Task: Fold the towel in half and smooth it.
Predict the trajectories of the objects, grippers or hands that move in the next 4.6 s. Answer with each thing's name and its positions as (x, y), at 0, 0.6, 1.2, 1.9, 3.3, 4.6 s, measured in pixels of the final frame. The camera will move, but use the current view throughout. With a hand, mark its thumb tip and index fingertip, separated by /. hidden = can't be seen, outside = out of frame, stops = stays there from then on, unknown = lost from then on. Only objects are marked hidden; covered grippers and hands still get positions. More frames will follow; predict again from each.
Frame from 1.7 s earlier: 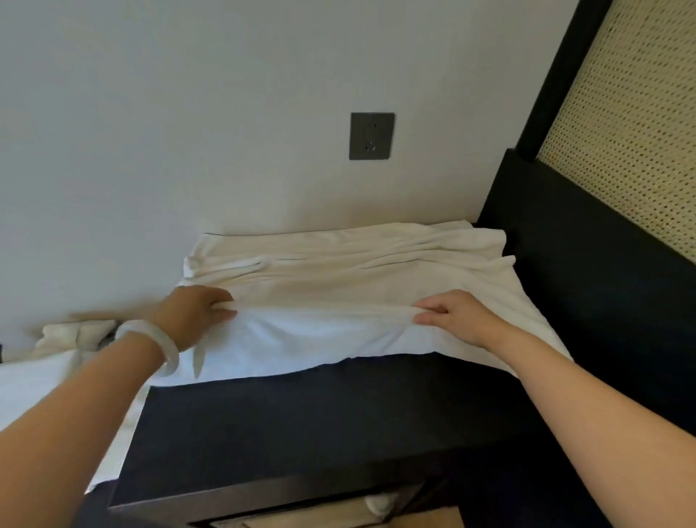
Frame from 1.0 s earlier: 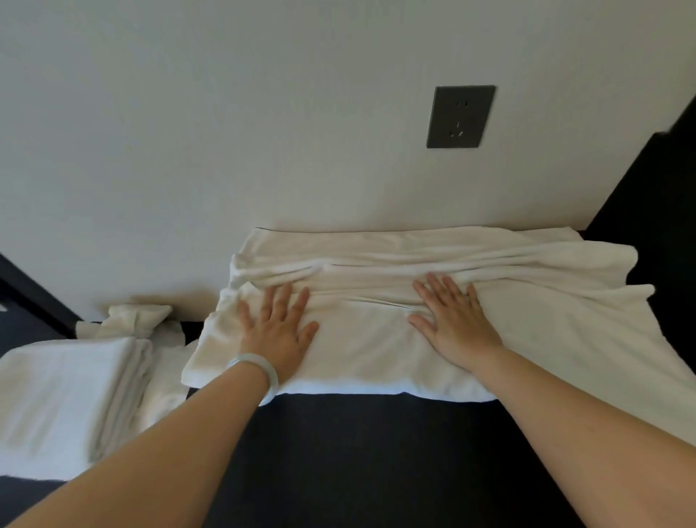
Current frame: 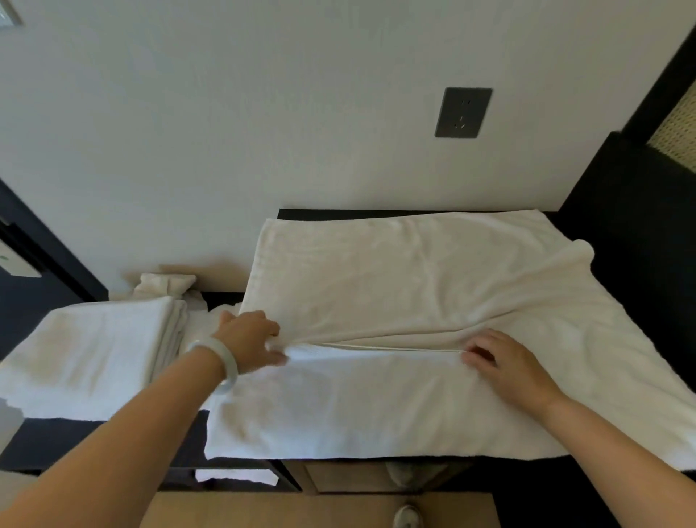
white towel: (435, 335) (416, 272) (376, 259) (383, 258) (400, 253) (415, 273)
left hand: (289, 351)/(275, 338) (267, 231)/(266, 235) (260, 225)/(262, 230) (269, 221)/(267, 234) (265, 208)/(266, 218) (332, 253)/(321, 235)
right hand: (463, 358)/(467, 364) (427, 222)/(431, 226) (398, 220)/(402, 219) (403, 225)/(407, 217) (383, 229)/(379, 219) (378, 263)/(381, 239)

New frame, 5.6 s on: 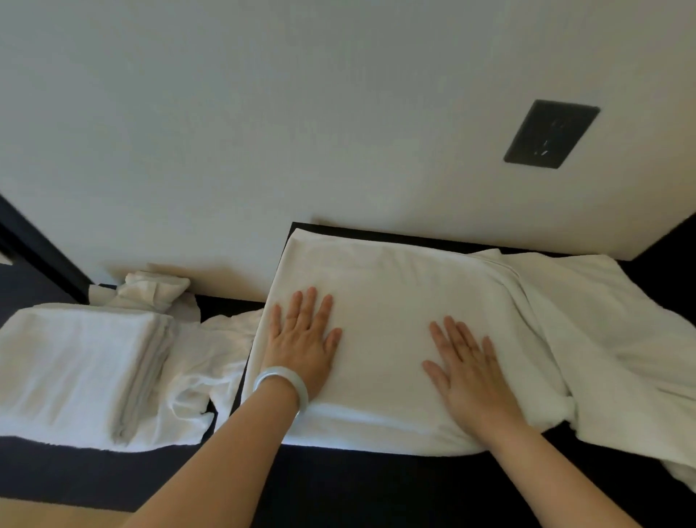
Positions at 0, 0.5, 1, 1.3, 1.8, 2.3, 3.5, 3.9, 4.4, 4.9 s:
white towel: (462, 343) (449, 340) (422, 342) (424, 340) (441, 341) (457, 343) (492, 344) (483, 343) (481, 344) (430, 338)
left hand: (334, 326)/(325, 291) (314, 377)/(307, 333) (261, 418)/(254, 419) (239, 416)/(236, 426) (357, 372)/(331, 338) (549, 405)/(546, 351) (530, 389)/(514, 338) (532, 392)/(507, 340) (477, 390)/(450, 335) (378, 377)/(366, 328)
right hand: (433, 358)/(441, 318) (362, 381)/(373, 334) (299, 380)/(304, 333) (300, 376)/(309, 327) (472, 347)/(459, 318) (657, 493)/(653, 400) outside outside outside (621, 411)/(622, 393)

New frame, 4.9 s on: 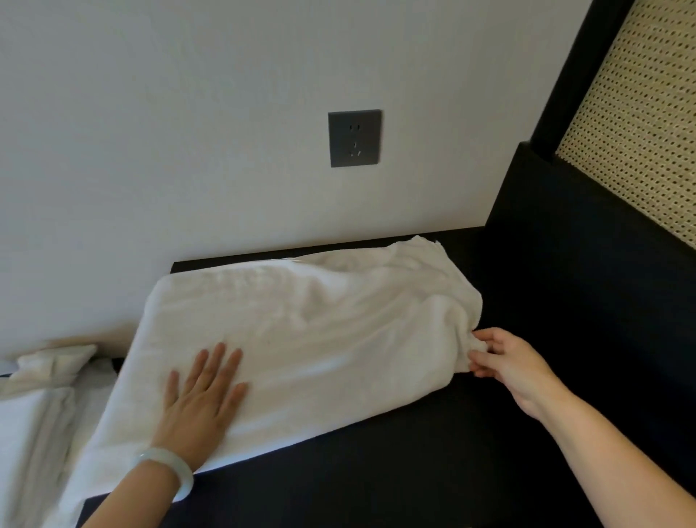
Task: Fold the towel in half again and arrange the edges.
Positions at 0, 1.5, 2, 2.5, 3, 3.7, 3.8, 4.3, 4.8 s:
white towel: (288, 337) (314, 335) (323, 316) (329, 312) (327, 321) (324, 320) (322, 320) (345, 325) (360, 329)
left hand: (238, 387)/(232, 345) (368, 358)/(356, 350) (375, 327)/(365, 321) (372, 320)/(368, 323) (363, 269)/(360, 257) (370, 249)/(362, 251) (372, 248)/(364, 248) (444, 256)/(434, 246) (453, 241)/(451, 228)
right hand: (467, 356)/(465, 340) (438, 334)/(429, 322) (443, 257)/(446, 247) (437, 258)/(447, 249) (441, 270)/(454, 255) (450, 239)/(454, 237) (452, 240)/(455, 236) (489, 302)/(491, 296) (523, 363)/(538, 368)

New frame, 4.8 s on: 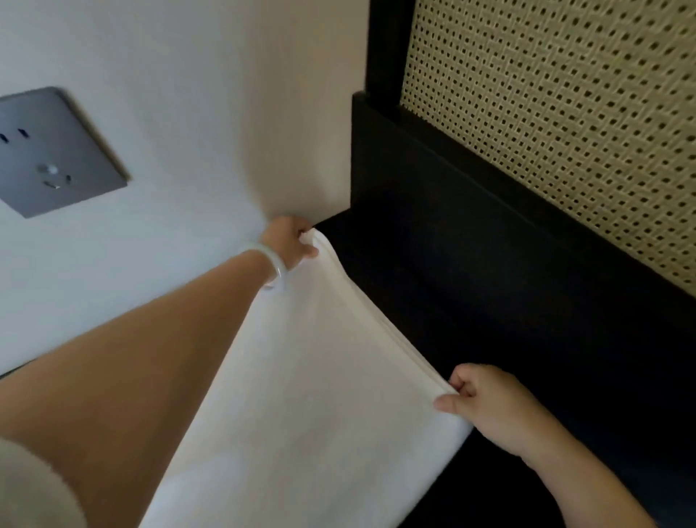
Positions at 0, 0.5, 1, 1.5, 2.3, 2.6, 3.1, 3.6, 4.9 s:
white towel: (207, 452) (210, 445) (188, 448) (155, 462) (148, 453) (161, 441) (158, 449) (146, 468) (144, 509)
left hand: (314, 247)/(308, 227) (313, 246)/(306, 223) (345, 280)/(337, 247) (279, 314)/(249, 280) (194, 344)/(161, 308) (170, 362)/(137, 326) (141, 372)/(111, 337) (237, 399)/(218, 360) (279, 492)/(246, 438)
right hand: (432, 402)/(449, 405) (437, 396)/(461, 384) (390, 390)/(398, 336) (358, 370)/(365, 315) (257, 302)/(256, 262) (225, 309)/(230, 270) (219, 339)/(222, 290) (272, 363)/(268, 312) (416, 335)/(427, 333)

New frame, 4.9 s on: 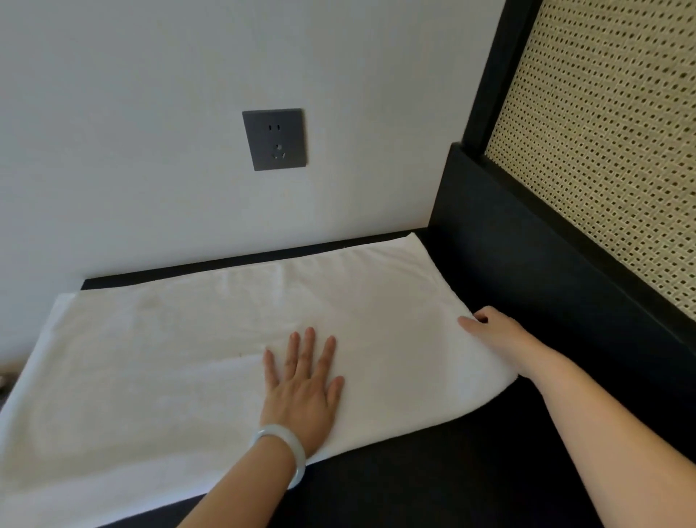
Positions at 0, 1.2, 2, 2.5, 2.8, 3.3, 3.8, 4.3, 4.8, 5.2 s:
white towel: (256, 354) (195, 368) (212, 369) (208, 360) (206, 356) (213, 357) (202, 367) (187, 367) (183, 378) (179, 379)
left hand: (338, 374)/(328, 332) (274, 374)/(268, 335) (241, 330)/(227, 335) (259, 266)/(263, 253) (241, 272)/(238, 244) (243, 269)/(231, 263) (243, 287)/(224, 282) (257, 394)/(244, 397) (256, 419)/(246, 414) (252, 421)/(236, 412)
right hand: (458, 316)/(468, 323) (244, 311)/(261, 281) (288, 295)/(297, 270) (309, 255)/(273, 231) (324, 249)/(321, 248) (302, 249)/(312, 235) (296, 285)/(306, 261) (314, 354)/(323, 313) (308, 397)/(312, 343) (323, 458)/(306, 387)

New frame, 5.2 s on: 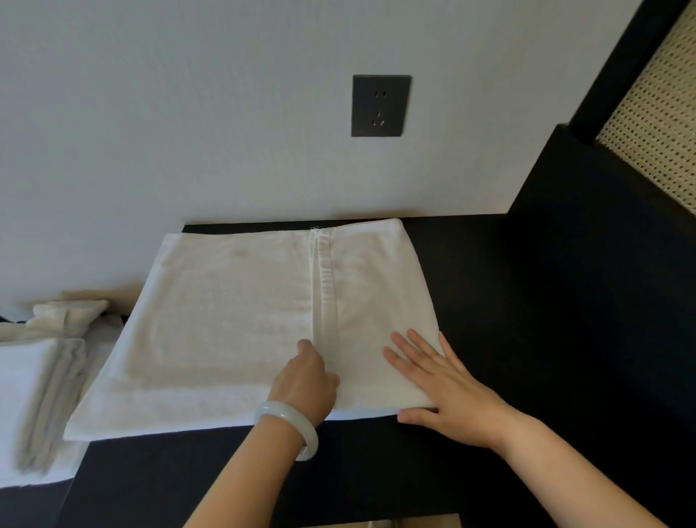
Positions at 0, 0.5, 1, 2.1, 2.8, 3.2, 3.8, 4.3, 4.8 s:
white towel: (272, 321) (274, 318) (272, 316) (346, 324) (343, 325) (340, 324) (343, 327) (338, 326) (333, 326)
left hand: (329, 370)/(316, 359) (317, 321)/(308, 293) (317, 326)/(320, 294) (395, 330)/(373, 293) (379, 324)/(366, 333) (377, 344)/(364, 350) (382, 351)/(359, 362) (386, 348)/(361, 360) (380, 399)/(360, 381)
right hand: (394, 413)/(383, 347) (378, 351)/(395, 306) (358, 334)/(374, 291) (408, 271)/(408, 270) (363, 235)/(372, 227) (373, 259)/(383, 237) (416, 255)/(425, 233) (444, 317)/(457, 285) (452, 340)/(466, 303)

